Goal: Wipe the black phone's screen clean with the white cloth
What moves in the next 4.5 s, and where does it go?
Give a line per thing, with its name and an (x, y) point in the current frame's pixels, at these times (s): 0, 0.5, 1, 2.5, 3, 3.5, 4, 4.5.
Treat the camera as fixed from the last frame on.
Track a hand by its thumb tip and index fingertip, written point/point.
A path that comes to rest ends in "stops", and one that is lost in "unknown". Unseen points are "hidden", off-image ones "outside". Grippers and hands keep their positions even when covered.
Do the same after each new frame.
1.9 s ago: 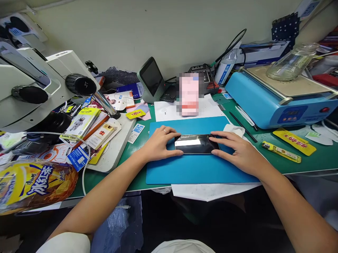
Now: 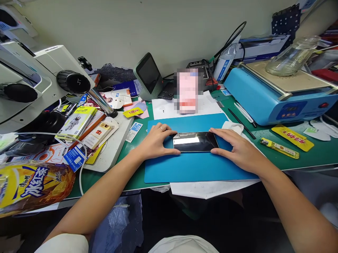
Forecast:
left hand: (181, 154)/(179, 134) (181, 151)/(179, 133) (176, 139)/(179, 133) (183, 163)/(180, 133) (181, 143)/(179, 134) (189, 153)/(179, 136) (186, 157)/(179, 136) (185, 154)/(179, 137)

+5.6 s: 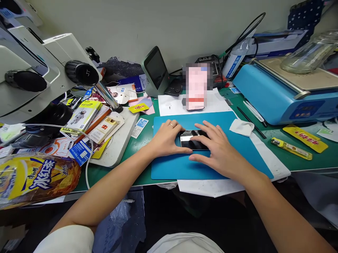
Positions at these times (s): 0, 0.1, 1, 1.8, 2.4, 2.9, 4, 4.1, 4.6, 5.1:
white cloth: (242, 127) (242, 127) (239, 126) (210, 140) (213, 140) (201, 143) (212, 138) (207, 134) (213, 134) (203, 131)
right hand: (189, 156)/(190, 141) (187, 156)/(189, 140) (241, 126)/(236, 128) (213, 148)/(205, 140) (220, 145)/(210, 132) (213, 150)/(197, 141) (218, 146)/(208, 133) (208, 144)/(199, 131) (216, 146)/(208, 134) (195, 148)/(193, 132)

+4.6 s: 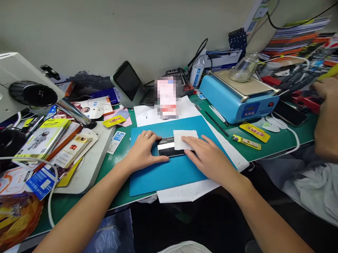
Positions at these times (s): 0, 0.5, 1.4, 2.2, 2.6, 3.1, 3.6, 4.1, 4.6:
white cloth: (185, 138) (175, 137) (192, 148) (195, 140) (196, 137) (201, 141) (196, 136) (197, 138) (191, 144)
left hand: (170, 159)/(163, 140) (170, 159)/(163, 141) (170, 159)/(163, 141) (171, 158)/(164, 139) (171, 159)/(165, 141) (172, 158)/(166, 143) (174, 157)/(165, 144) (176, 158)/(164, 144) (163, 136)/(164, 142)
right hand: (187, 150)/(181, 139) (168, 155)/(167, 139) (192, 169)/(188, 148) (191, 156)/(191, 139) (191, 152)/(190, 133) (200, 150)/(194, 139) (193, 152)/(191, 136) (196, 149)/(194, 134) (191, 159)/(189, 142)

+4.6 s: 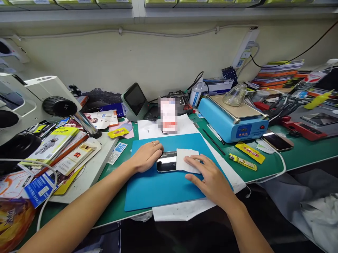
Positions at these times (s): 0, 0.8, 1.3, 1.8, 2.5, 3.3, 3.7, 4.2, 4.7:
white cloth: (187, 160) (162, 156) (188, 153) (174, 159) (175, 150) (170, 158) (177, 152) (187, 158) (192, 154)
left hand: (161, 149)/(161, 156) (157, 146)/(159, 156) (161, 149)/(163, 153) (161, 148)/(163, 153) (161, 148)/(165, 150) (159, 149)/(161, 155) (160, 149)/(162, 155) (156, 146)/(163, 143) (157, 149)/(160, 150)
right hand: (186, 175)/(185, 158) (147, 189)/(149, 159) (185, 173)/(187, 151) (162, 193)/(165, 166) (168, 173)/(167, 153) (163, 183)/(162, 161) (172, 174)/(169, 154) (181, 181)/(179, 160) (200, 152)/(192, 153)

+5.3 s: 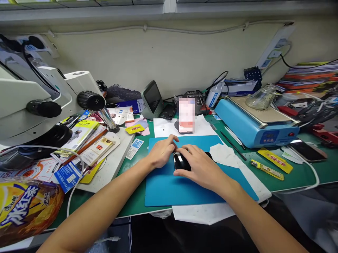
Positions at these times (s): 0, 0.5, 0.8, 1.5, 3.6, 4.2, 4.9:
right hand: (173, 171)/(174, 154) (169, 172)/(175, 157) (178, 170)/(180, 154) (212, 135)/(211, 135) (212, 247)/(188, 240) (168, 172)/(174, 157) (166, 174)/(173, 155)

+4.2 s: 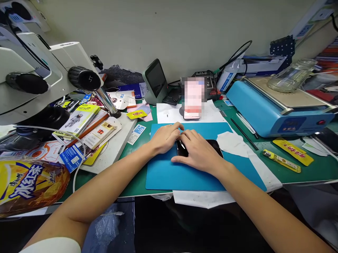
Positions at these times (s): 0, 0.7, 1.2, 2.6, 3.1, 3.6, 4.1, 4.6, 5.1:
white cloth: (232, 144) (232, 144) (232, 144) (232, 144) (232, 144) (228, 139) (236, 153) (211, 161) (194, 145)
clear screen protector film: (213, 147) (213, 147) (213, 147) (201, 127) (199, 131) stops
right hand: (171, 159)/(178, 144) (169, 160)/(177, 142) (169, 160)/(177, 141) (216, 110)/(211, 107) (228, 137)/(226, 128) (227, 143)/(224, 147) (247, 158)/(241, 156) (206, 179)/(202, 154) (178, 169)/(187, 143)

